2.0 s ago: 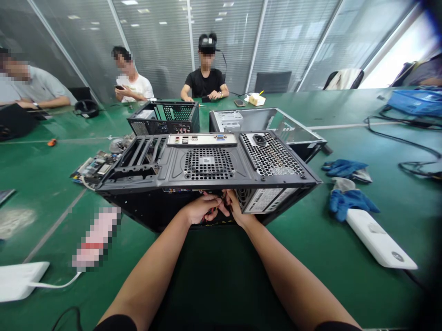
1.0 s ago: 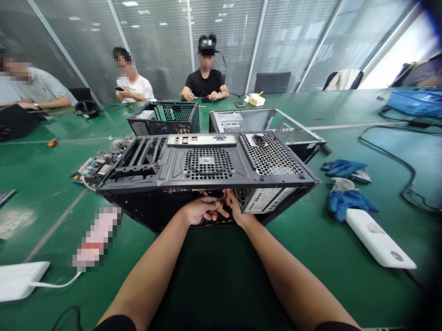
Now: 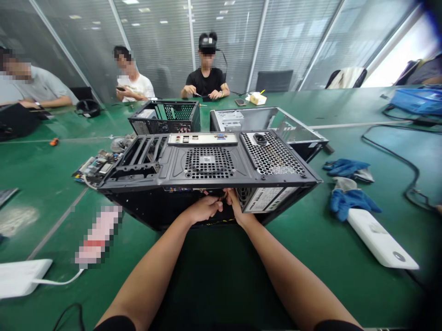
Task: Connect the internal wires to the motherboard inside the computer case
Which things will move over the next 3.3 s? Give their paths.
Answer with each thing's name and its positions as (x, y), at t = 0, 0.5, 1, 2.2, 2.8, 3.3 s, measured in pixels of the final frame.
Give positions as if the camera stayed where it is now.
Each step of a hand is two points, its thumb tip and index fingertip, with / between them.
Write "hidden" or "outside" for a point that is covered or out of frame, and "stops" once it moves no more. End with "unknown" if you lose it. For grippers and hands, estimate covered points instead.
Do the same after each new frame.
left hand: (223, 203)/(221, 211) (224, 203)/(222, 211) (222, 202)/(220, 211) (219, 201)/(216, 202) (218, 200)/(219, 200) (218, 201)/(218, 198)

